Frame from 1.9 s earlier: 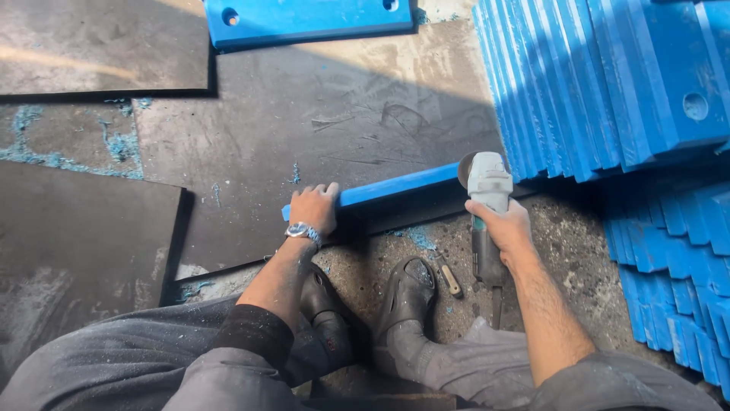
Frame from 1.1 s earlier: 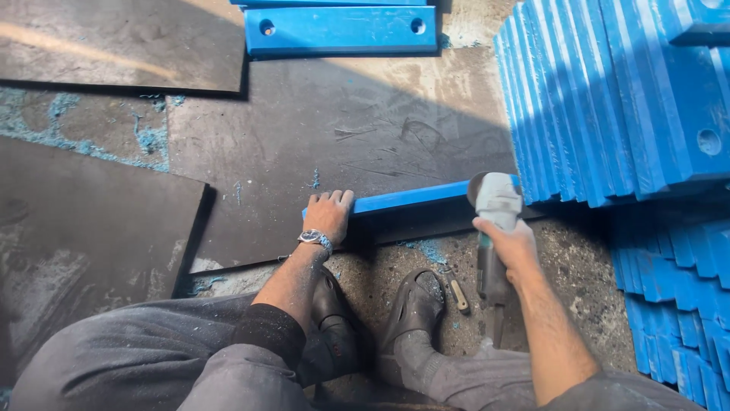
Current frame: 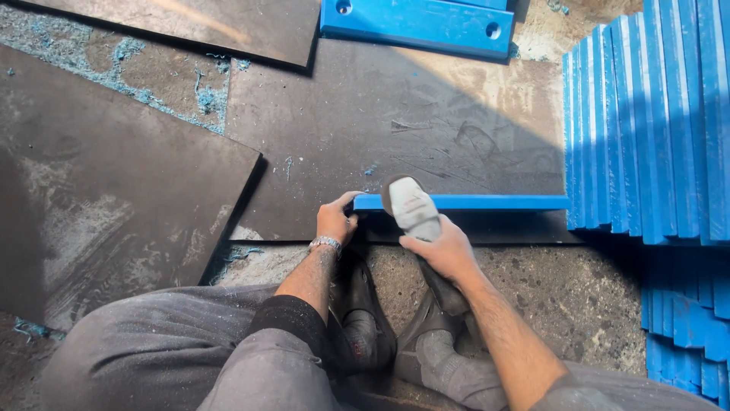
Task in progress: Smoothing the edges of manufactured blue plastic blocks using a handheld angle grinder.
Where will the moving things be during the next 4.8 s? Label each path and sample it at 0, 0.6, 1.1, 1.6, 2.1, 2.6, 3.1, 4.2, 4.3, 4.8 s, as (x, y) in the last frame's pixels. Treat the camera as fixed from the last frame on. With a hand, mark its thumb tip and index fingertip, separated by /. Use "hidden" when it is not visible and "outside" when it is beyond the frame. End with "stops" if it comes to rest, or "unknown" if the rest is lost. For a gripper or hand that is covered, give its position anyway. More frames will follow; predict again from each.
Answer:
gray handheld angle grinder: (422, 228) (399, 223) (426, 228) (419, 226) (388, 230) (538, 236) (494, 230) (637, 216) (643, 215) outside
blue plastic block with two holes: (460, 205) (456, 204) (456, 207) (457, 201) (464, 203) (464, 208) (447, 203) (492, 141) (510, 136) (593, 179)
left hand: (354, 215)/(360, 191) (349, 213)/(354, 189) (347, 215)/(353, 190) (349, 215)/(354, 189) (351, 212)/(353, 189) (373, 217)/(370, 195) (381, 208)/(391, 192) (410, 120)/(442, 77) (455, 124)/(481, 50) (588, 192)/(604, 145)
right hand: (404, 241)/(422, 224) (380, 239)/(401, 221) (404, 239)/(422, 223) (397, 240)/(416, 227) (370, 236)/(378, 231) (523, 222)/(522, 229) (479, 228)/(481, 226) (631, 203)/(622, 199) (632, 209)/(628, 199) (728, 328)/outside

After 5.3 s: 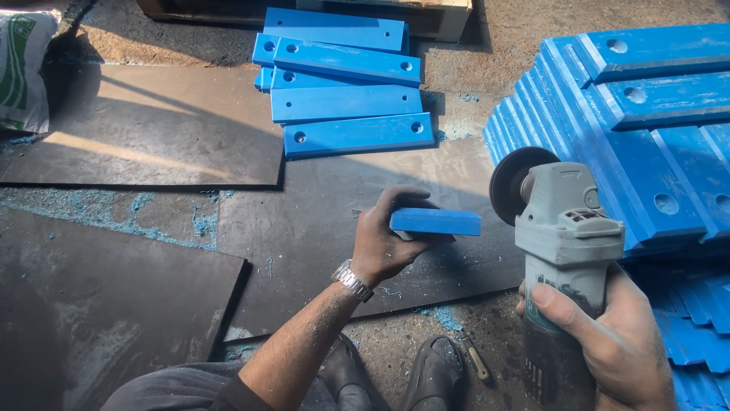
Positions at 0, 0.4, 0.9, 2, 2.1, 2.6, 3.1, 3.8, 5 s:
gray handheld angle grinder: (567, 263) (584, 313) (534, 374) (560, 392) (562, 394) (626, 398) (595, 374) (634, 386) outside
blue plastic block with two holes: (433, 224) (473, 244) (491, 247) (495, 256) (494, 252) (498, 258) (492, 258) (489, 257) (493, 265)
left hand: (444, 240)/(425, 198) (480, 264)/(492, 236) (508, 287)/(503, 255) (512, 306)/(510, 274) (507, 304)/(510, 273) (495, 289)/(507, 265) (489, 286)/(502, 264) (484, 286)/(496, 262) (494, 304)/(505, 278)
right hand: (544, 293)/(544, 270) (574, 346)/(583, 313) outside/(544, 350) unknown

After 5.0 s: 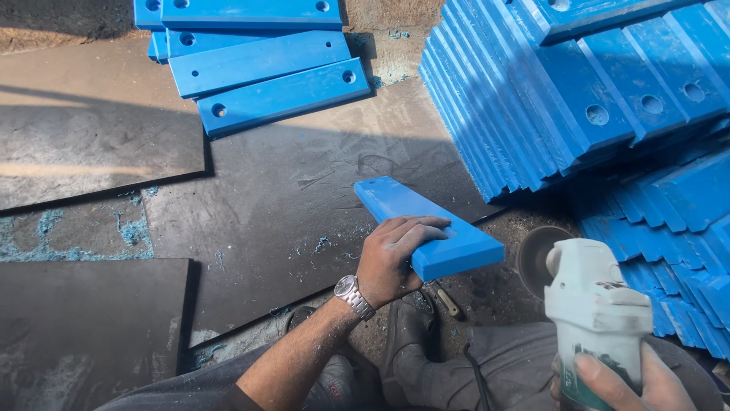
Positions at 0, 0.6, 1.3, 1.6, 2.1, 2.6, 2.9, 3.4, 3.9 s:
gray handheld angle grinder: (595, 325) (505, 359) (584, 330) (504, 321) (391, 311) (380, 310) (395, 312) (380, 309) (431, 328)
blue plastic block with two holes: (427, 224) (424, 227) (409, 225) (368, 225) (312, 212) (314, 217) (313, 216) (313, 215) (312, 228)
left hand: (436, 263)/(440, 235) (445, 286)/(446, 254) (403, 272)/(416, 241) (343, 269)/(362, 232) (266, 245)/(283, 210) (282, 250)/(294, 216) (282, 248)/(295, 214) (276, 248)/(287, 215) (283, 254)/(301, 233)
right hand: (580, 368)/(588, 332) outside/(547, 349) (585, 362)/(567, 340) (516, 361)/(482, 313) (379, 346)/(367, 301) (370, 336)/(358, 302) (385, 342)/(371, 301) (374, 333)/(362, 304) (426, 374)/(417, 327)

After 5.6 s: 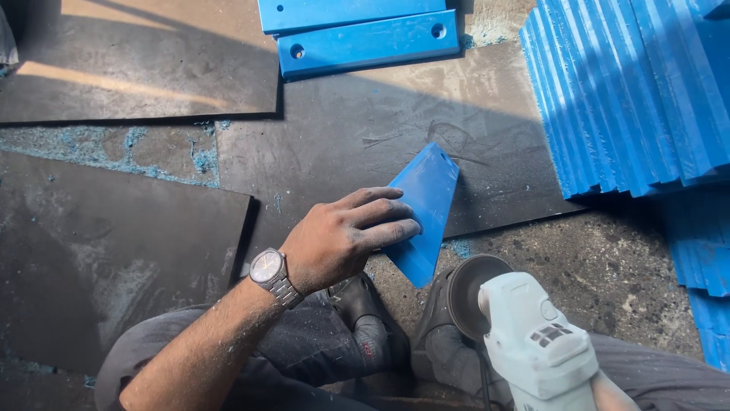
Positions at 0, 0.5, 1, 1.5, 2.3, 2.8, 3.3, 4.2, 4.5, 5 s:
gray handheld angle grinder: hidden hidden (535, 343) (552, 322) (545, 331) (532, 327) (413, 266) (456, 246) (417, 250) (435, 238)
blue plastic block with two holes: (422, 209) (422, 212) (423, 212) (396, 190) (388, 200) (377, 187) (364, 179) (372, 171) stops
left hand: (379, 244)/(417, 225) (375, 240)/(420, 229) (376, 245)/(418, 229) (377, 226)/(405, 202) (310, 268)/(370, 207) (307, 239)/(347, 190) (303, 210)/(329, 178) (298, 196)/(325, 166) (299, 199)/(330, 170) (288, 197)/(317, 166)

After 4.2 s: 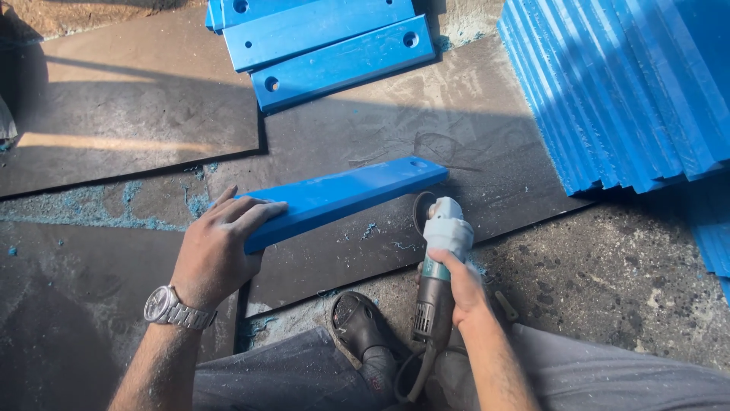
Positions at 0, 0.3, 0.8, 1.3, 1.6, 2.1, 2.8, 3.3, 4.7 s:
gray handheld angle grinder: (441, 257) (396, 272) (417, 252) (455, 245) (486, 243) (489, 249) (466, 249) (439, 268) (497, 260)
blue plastic block with two holes: (336, 199) (332, 200) (338, 197) (344, 199) (330, 207) (348, 236) (347, 238) (352, 244) (357, 252)
left hand: (263, 236)/(285, 203) (263, 240)/(289, 207) (254, 238)/(277, 203) (251, 246)/(274, 208) (249, 249)/(265, 224) (325, 279)/(313, 231) (351, 266)/(343, 215) (341, 247)/(344, 221) (319, 283)/(312, 257)
right hand: (433, 254)/(428, 257) (382, 289)/(381, 270) (407, 258)/(404, 250) (443, 246)/(441, 241) (486, 237)/(471, 237) (489, 239)/(474, 240) (460, 240)/(455, 244) (421, 269)/(433, 262) (489, 246)/(491, 250)

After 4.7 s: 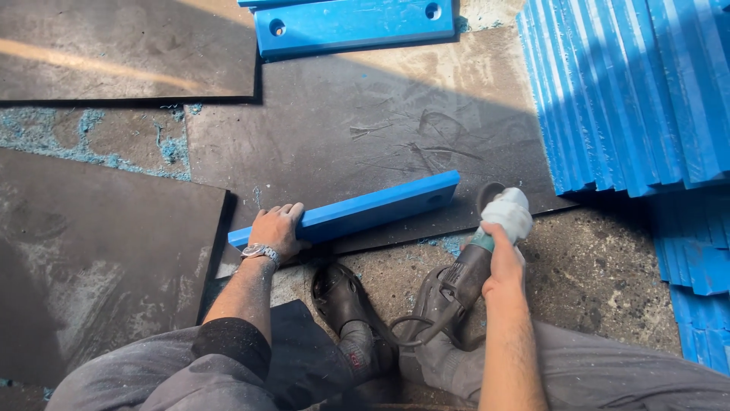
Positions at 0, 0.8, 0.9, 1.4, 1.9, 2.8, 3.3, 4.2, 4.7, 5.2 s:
gray handheld angle grinder: (488, 237) (455, 237) (452, 235) (446, 229) (434, 227) (447, 226) (456, 235) (452, 217) (448, 223) (444, 228)
blue plastic block with two holes: (348, 215) (351, 201) (350, 197) (349, 193) (346, 194) (335, 194) (333, 202) outside stops
left hand: (305, 241)/(301, 214) (336, 233)/(338, 177) (338, 235)/(345, 180) (344, 218)/(319, 177) (271, 204)/(229, 204) (299, 211)/(258, 207) (337, 224)/(337, 169) (440, 25)/(435, 10) (691, 10)/outside (721, 48)/outside
right hand: (485, 223)/(483, 228) (451, 227)/(452, 230) (447, 223)/(449, 228) (439, 219)/(444, 222) (428, 216)/(432, 219) (443, 212)/(442, 218) (452, 227)/(445, 232) (452, 213)/(442, 218) unknown

